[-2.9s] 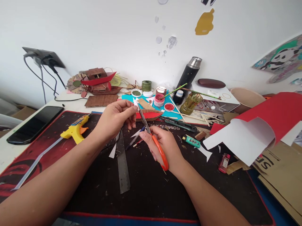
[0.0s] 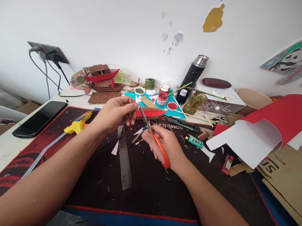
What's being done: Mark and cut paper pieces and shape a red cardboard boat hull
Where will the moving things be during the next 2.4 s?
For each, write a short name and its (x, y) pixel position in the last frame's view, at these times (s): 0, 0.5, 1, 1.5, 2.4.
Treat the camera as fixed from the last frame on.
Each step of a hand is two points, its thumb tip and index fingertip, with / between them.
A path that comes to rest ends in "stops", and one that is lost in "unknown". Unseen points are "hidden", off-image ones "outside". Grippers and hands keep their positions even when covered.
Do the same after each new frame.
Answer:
small white paper piece: (138, 100) (137, 100) (135, 99) (136, 100) (139, 110)
left hand: (144, 107)/(135, 109) (145, 108)/(135, 110) (142, 107)/(136, 109) (142, 108)/(137, 112) (143, 114)/(139, 117)
right hand: (137, 134)/(145, 139) (142, 132)/(141, 138) (140, 141)/(141, 138) (142, 131)/(143, 138) (138, 134)/(149, 143)

